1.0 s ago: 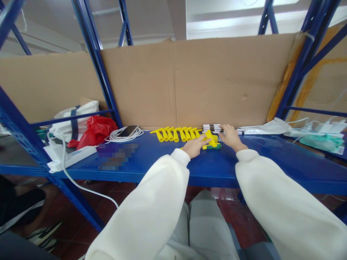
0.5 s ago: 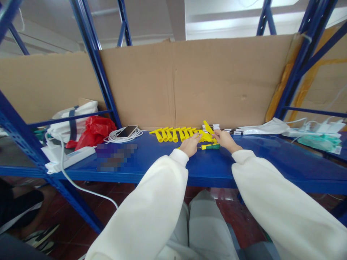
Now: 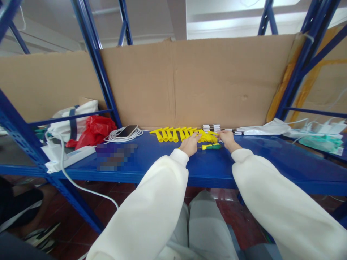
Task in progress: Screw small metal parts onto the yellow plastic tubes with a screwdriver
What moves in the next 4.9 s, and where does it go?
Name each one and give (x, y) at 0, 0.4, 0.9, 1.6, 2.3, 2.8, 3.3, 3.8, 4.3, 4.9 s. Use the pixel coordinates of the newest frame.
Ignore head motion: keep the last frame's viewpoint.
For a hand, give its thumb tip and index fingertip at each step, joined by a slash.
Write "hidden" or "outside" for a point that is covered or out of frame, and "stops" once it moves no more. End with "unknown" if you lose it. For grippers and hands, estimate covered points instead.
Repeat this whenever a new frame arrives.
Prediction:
yellow T-shaped plastic tube handle: (204, 136) (203, 136) (202, 136) (208, 130) (151, 130) (152, 133) stops
left hand: (193, 142)/(202, 134) (193, 142)/(203, 134) (194, 141)/(202, 132) (200, 140)/(202, 130) (154, 134)/(153, 131) (157, 138)/(158, 137) (158, 135)/(154, 131) (153, 139)/(146, 134) (160, 132)/(154, 127) (166, 138)/(167, 131)

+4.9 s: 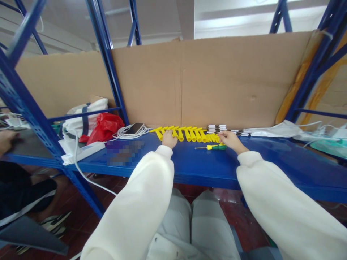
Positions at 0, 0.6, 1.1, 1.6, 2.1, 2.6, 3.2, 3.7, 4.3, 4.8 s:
yellow T-shaped plastic tube handle: (158, 134) (158, 134) (161, 131) (166, 125) (203, 130) (211, 137) (185, 140) (186, 142) stops
left hand: (172, 136)/(173, 130) (169, 137)/(165, 135) (166, 136)/(164, 132) (164, 128)/(165, 127) (187, 131)/(183, 130) (202, 140)/(206, 134) (193, 137)/(194, 135) (198, 141)/(196, 140) stops
right hand: (218, 135)/(216, 137) (218, 135)/(216, 137) (218, 136)/(216, 137) (217, 135)/(216, 136) (222, 121)/(215, 127) (220, 128)/(217, 128) (224, 132)/(220, 134) (237, 138)/(239, 139) (230, 139)/(235, 141) (228, 138)/(234, 141)

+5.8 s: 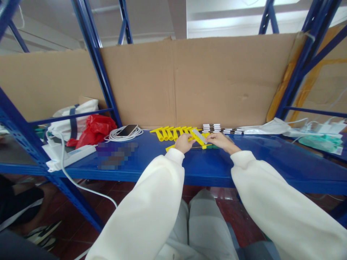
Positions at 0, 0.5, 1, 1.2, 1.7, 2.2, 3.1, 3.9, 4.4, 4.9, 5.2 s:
small yellow plastic clamp plate: hidden hidden hidden hidden hidden hidden hidden (214, 138) (213, 137) (211, 137) (217, 124)
left hand: (194, 140)/(193, 137) (194, 140)/(194, 137) (196, 141)/(196, 138) (196, 141)/(197, 138) (196, 142)/(202, 136) stops

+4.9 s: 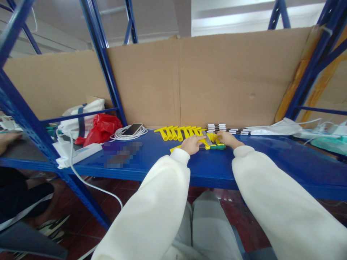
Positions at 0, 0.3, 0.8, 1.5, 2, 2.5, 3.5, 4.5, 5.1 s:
small yellow plastic clamp plate: (216, 136) (222, 123) (212, 129) (204, 139) (203, 139) (204, 140) (205, 140) (209, 145) (209, 144)
left hand: (200, 142)/(205, 136) (200, 142)/(204, 137) (200, 144)/(204, 138) (199, 144)/(200, 133) (200, 143)/(200, 133) (199, 143)/(201, 133) (201, 144)/(205, 138) (203, 147)/(208, 144) (204, 147)/(209, 144)
right hand: (217, 137)/(213, 137) (219, 121)/(219, 123) (208, 128)/(212, 130) (201, 138)/(207, 140) (201, 139)/(208, 139) (202, 139)/(206, 134) (228, 141)/(227, 142) (208, 139)/(208, 140) (207, 138)/(207, 136)

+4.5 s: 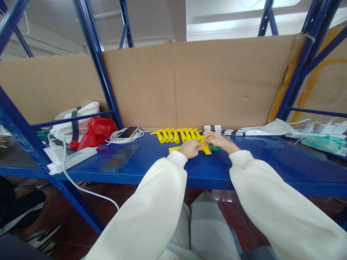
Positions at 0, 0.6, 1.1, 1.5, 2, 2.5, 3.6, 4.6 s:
yellow T-shaped plastic tube handle: (190, 148) (190, 148) (187, 147) (186, 147) (188, 140) (186, 149) (190, 154) (189, 153)
small yellow plastic clamp plate: (205, 146) (205, 145) (202, 141) (201, 141) (198, 132) (185, 130) (195, 136) (195, 135)
left hand: (200, 148)/(205, 145) (201, 149)/(205, 145) (198, 144)/(201, 139) (195, 145)/(199, 136) (195, 136)/(198, 128) (193, 131)/(189, 132) (200, 142)/(199, 144) (200, 141)/(200, 141)
right hand: (205, 140)/(205, 142) (204, 140)/(203, 138) (200, 144)/(204, 142) (198, 144)/(204, 142) (217, 131)/(215, 133) (224, 141)/(221, 142) (201, 140)/(204, 141) (201, 138)/(202, 136)

